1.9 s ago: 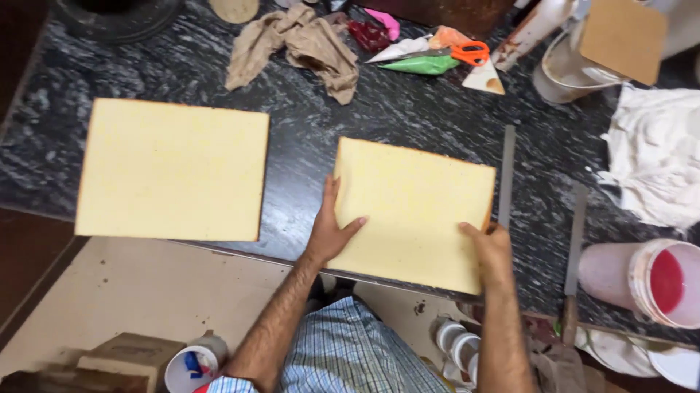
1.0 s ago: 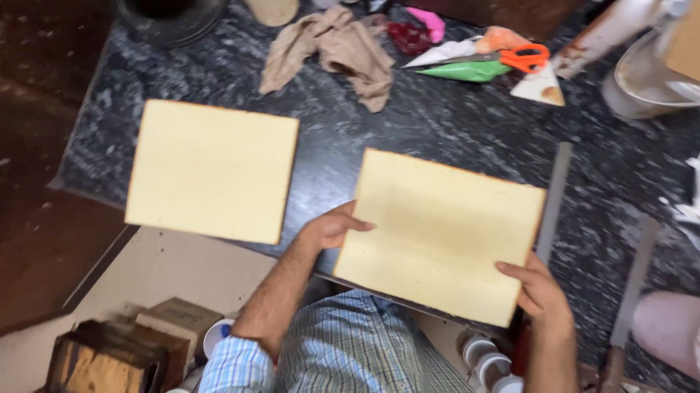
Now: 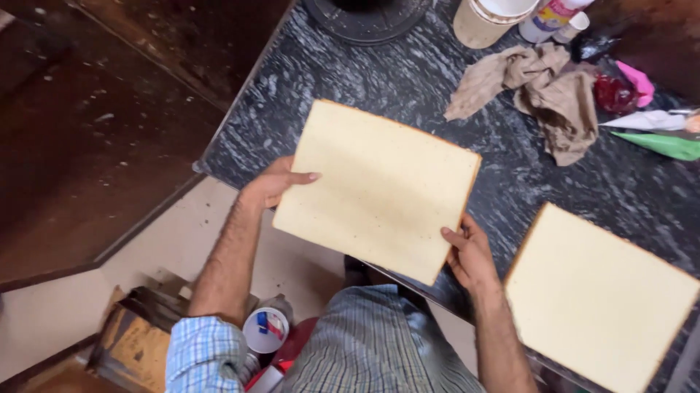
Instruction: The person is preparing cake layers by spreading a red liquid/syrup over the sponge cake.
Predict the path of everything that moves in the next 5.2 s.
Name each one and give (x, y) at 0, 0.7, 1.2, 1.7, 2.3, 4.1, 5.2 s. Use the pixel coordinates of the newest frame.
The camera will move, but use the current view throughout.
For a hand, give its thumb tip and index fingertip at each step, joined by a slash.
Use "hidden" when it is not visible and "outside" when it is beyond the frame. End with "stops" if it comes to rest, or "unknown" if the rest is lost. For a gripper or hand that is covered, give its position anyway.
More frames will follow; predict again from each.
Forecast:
rectangular sponge cake sheet: (377, 190) (396, 201) (396, 201) (396, 201) hidden hidden hidden
rectangular sponge cake sheet: (599, 297) (599, 297) (593, 297) (608, 328) (357, 175) (292, 144) (292, 144)
long red-handled knife: (687, 366) (687, 366) (687, 366) (687, 366) hidden (671, 269) (588, 227)
beige cloth rag: (533, 96) (533, 96) (533, 96) (533, 96) (533, 96) (533, 96) (384, 209)
left hand: (317, 177)/(321, 162) (464, 266)/(462, 233) (495, 247)/(470, 216) (517, 269)/(519, 252) (286, 147)/(285, 127) (267, 85)/(258, 66) (336, 186)/(339, 163)
right hand: (443, 230)/(445, 212) (555, 273)/(587, 275) (603, 310)/(593, 306) (639, 349)/(637, 329) (433, 217)/(437, 203) (616, 288)/(631, 296) (567, 288)/(571, 269)

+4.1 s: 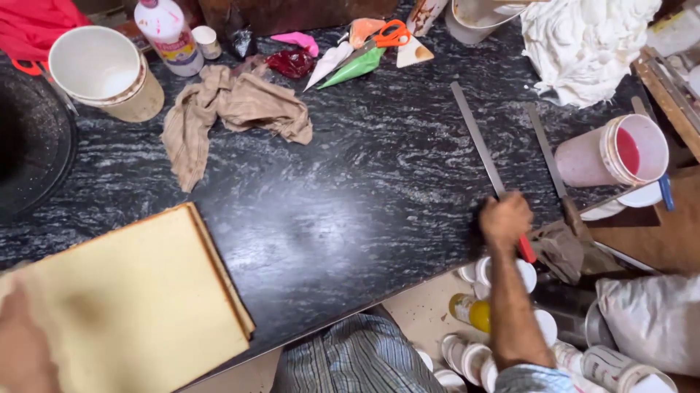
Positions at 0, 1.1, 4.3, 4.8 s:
long red-handled knife: (491, 169) (425, 198) hidden hidden
beige cloth rag: (230, 112) (233, 315) hidden hidden
left hand: (46, 282)/(19, 274) (170, 335)/(166, 306) unknown
right hand: (480, 199)/(494, 196) (444, 232)/(436, 215) unknown

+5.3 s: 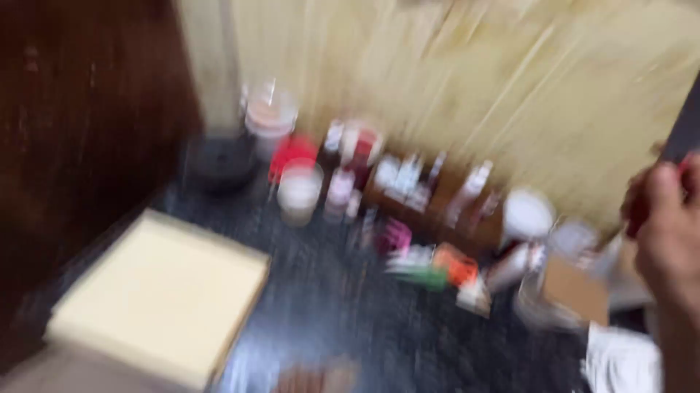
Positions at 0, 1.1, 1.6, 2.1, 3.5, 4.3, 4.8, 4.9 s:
long red-handled knife: (678, 147) hidden hidden hidden (417, 275) stops
rectangular metal tray: hidden outside outside outside (361, 391) (361, 373) outside outside
right hand: (638, 174)/(637, 180) (365, 285)/(364, 283) outside outside outside (419, 386)/(443, 372) (378, 305)/(400, 289) (358, 274)/(381, 259)

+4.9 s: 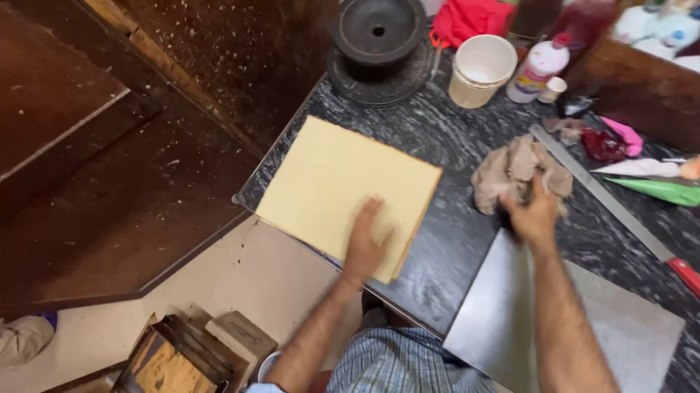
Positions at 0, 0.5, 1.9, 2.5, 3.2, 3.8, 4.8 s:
rectangular sponge cake sheet: (348, 196) (313, 168) (520, 325) (530, 324) (544, 331) (508, 320) (500, 265)
beige cloth rag: (522, 175) (374, 132) stops
left hand: (393, 230)/(381, 204) (270, 141)/(241, 119) (464, 294)/(461, 280) (467, 294)/(465, 281) (499, 355)/(489, 302) outside/(519, 356) (505, 211)/(491, 200)
right hand: (503, 199)/(543, 175) (351, 198)/(384, 184) (592, 369)/(585, 343) (593, 361)/(587, 335) (618, 377)/(651, 365) outside/(586, 384) (501, 342)/(555, 330)

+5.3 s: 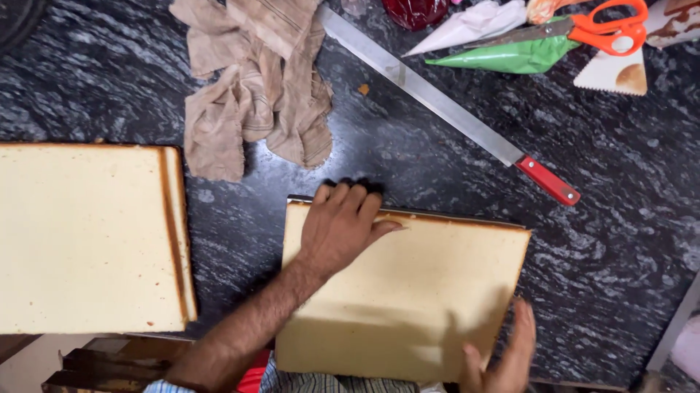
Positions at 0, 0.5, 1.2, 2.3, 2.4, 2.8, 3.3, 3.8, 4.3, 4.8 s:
rectangular sponge cake sheet: (400, 290) (424, 333) (431, 341) (475, 348) (475, 348) (469, 359) (461, 359) (489, 371) (510, 321) (515, 372)
left hand: (400, 228)/(372, 210) (369, 277)/(350, 230) (359, 344)/(323, 295) outside/(477, 384) outside/(476, 383) outside/(500, 388) (573, 340)/(554, 286) outside/(540, 343) outside/(511, 380) (448, 384)/(416, 314)
right hand: (470, 338)/(526, 314) (518, 334)/(549, 291) (596, 380)/(597, 333) outside outside outside outside outside/(626, 388) (626, 303)/(637, 290) (694, 391)/outside

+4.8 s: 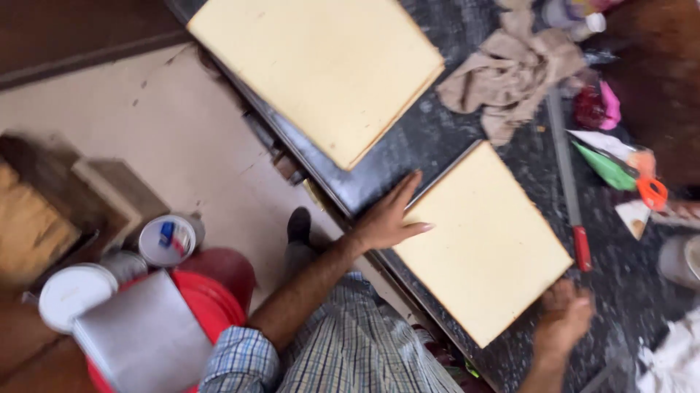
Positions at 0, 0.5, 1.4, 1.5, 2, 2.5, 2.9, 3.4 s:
rectangular sponge cake sheet: (483, 242) (473, 213) stops
beige cloth rag: (510, 74) (510, 74) (481, 70) (469, 46) outside (505, 56) stops
plastic bucket of red syrup: (644, 386) (644, 386) (644, 386) (644, 386) (644, 386) (644, 386) (644, 386) outside
left hand: (435, 241)/(427, 183) (470, 220)/(449, 150) (445, 19)/(461, 29) outside outside (355, 189)/(334, 161) (370, 186)/(346, 157) (348, 166)/(329, 152)
right hand: (568, 292)/(573, 281) (542, 244)/(557, 232) (475, 50)/(484, 37) (464, 66)/(482, 35) (492, 168)/(499, 149) (604, 383)/(613, 383) (604, 385)/outside outside

